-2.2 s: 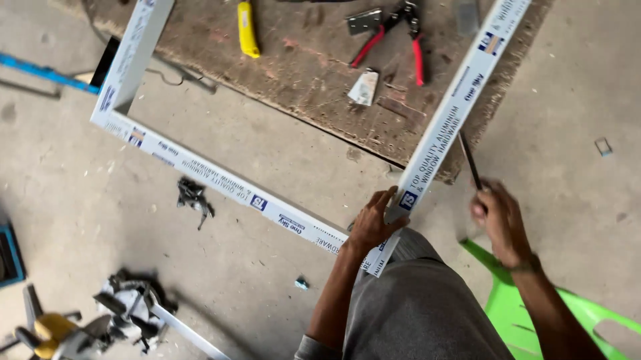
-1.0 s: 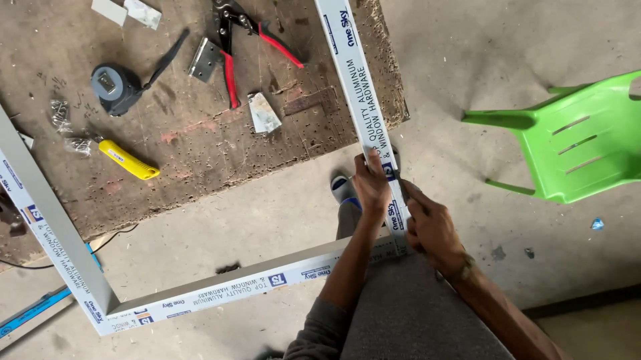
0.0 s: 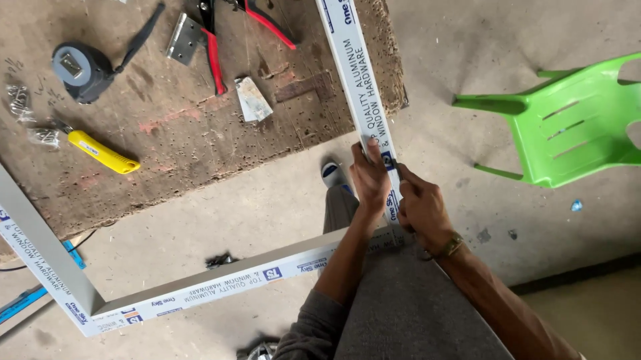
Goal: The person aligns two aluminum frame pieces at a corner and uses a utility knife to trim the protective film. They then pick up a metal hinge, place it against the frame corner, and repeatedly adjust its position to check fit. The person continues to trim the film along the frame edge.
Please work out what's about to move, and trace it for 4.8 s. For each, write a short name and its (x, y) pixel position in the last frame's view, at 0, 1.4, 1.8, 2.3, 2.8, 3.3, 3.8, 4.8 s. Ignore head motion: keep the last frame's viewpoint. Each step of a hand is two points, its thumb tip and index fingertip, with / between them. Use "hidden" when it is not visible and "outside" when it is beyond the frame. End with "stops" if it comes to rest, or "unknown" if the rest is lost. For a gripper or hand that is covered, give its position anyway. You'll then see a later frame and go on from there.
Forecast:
flat dark metal file: (396, 165) (398, 166) (405, 185) (407, 181) (412, 191) (411, 188) (410, 186) (409, 192)
right hand: (409, 183)/(401, 166) (408, 180)/(402, 164) (416, 197)/(406, 177) (415, 198)/(406, 177) (422, 206)/(412, 179) (418, 202)/(411, 180) (417, 197)/(409, 174) (419, 207)/(412, 186)

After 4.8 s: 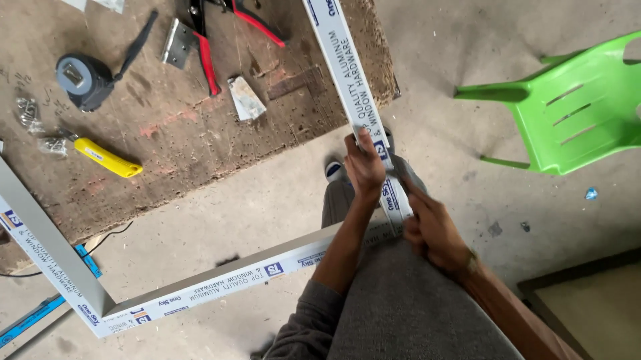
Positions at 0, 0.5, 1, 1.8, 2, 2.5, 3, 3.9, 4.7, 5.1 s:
flat dark metal file: (402, 180) (406, 181) (398, 174) (400, 167) (401, 166) (405, 166) (407, 171) (398, 155) (404, 166) (409, 184)
right hand: (412, 194)/(405, 174) (414, 197)/(404, 177) (409, 196)/(397, 183) (411, 183)/(395, 175) (410, 185)/(398, 174) (414, 186)/(404, 172) (413, 185)/(402, 172) (406, 165)/(392, 154) (412, 185)/(402, 171) (417, 197)/(406, 183)

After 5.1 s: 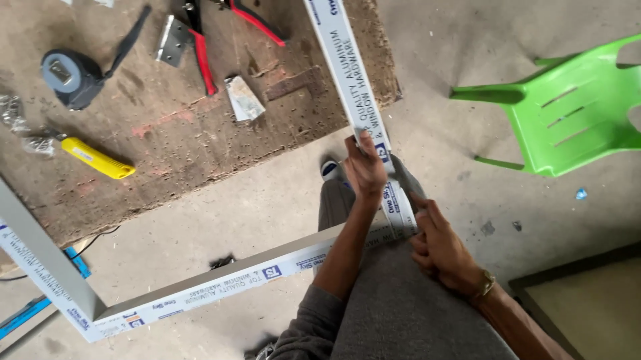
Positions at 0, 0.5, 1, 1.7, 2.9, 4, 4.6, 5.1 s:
flat dark metal file: (409, 190) (409, 196) (406, 190) (400, 165) (394, 160) (398, 168) (403, 171) (398, 175)
right hand: (417, 204)/(405, 189) (415, 207)/(406, 192) (415, 205)/(405, 188) (409, 175)/(394, 166) (404, 173)/(394, 161) (410, 189)/(400, 166) (408, 184)/(400, 165) (410, 191)/(401, 173)

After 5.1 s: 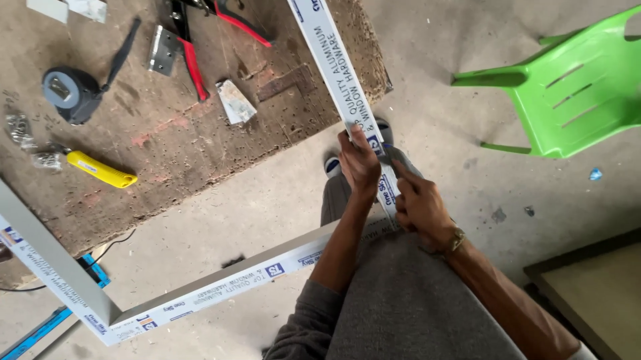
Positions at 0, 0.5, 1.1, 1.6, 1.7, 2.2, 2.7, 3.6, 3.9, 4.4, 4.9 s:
aluminum frame with printed white film: (274, 269) (274, 271) (275, 270) (278, 269) (275, 270) (274, 269) (274, 264) (303, 267) (303, 267) (303, 268) (288, 270)
flat dark metal file: (393, 167) (394, 168) (397, 173) (402, 177) (405, 187) (403, 179) (391, 156) (486, 160) (475, 158) (410, 174) (412, 189)
left hand: (360, 134)/(356, 127) (360, 129)/(360, 134) (356, 126)/(360, 134) (356, 126)/(360, 134) (355, 125)/(360, 134) (356, 125)/(360, 133) (356, 129)/(359, 136) (395, 192)/(401, 162) (370, 148)/(356, 116) (362, 138)/(334, 122) (363, 140)/(357, 132)
right hand: (405, 183)/(396, 164) (409, 190)/(401, 169) (410, 190)/(402, 171) (412, 195)/(405, 177) (417, 203)/(408, 183) (413, 197)/(405, 179) (404, 177)/(396, 157) (496, 187)/(484, 163) (487, 186)/(475, 165) (432, 202)/(416, 182) (426, 203)/(413, 183)

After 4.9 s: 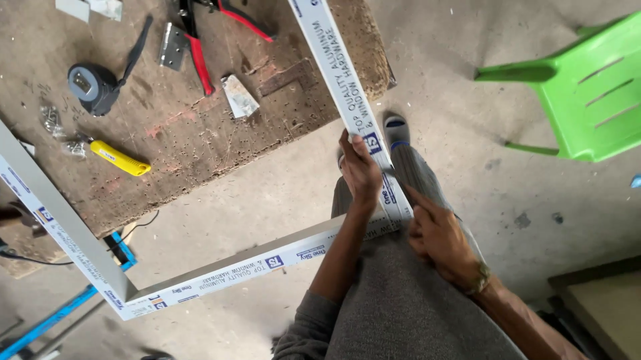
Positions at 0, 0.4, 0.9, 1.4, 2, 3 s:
aluminum frame with printed white film: (274, 261) (264, 260) stops
flat dark metal file: (404, 187) (393, 173) (388, 169) (384, 163) (383, 161) (383, 153)
right hand: (416, 203)/(406, 181) (404, 191)/(397, 174) (402, 189)/(391, 167) (400, 186)/(392, 164) (395, 180)/(386, 157) (392, 171)/(385, 148)

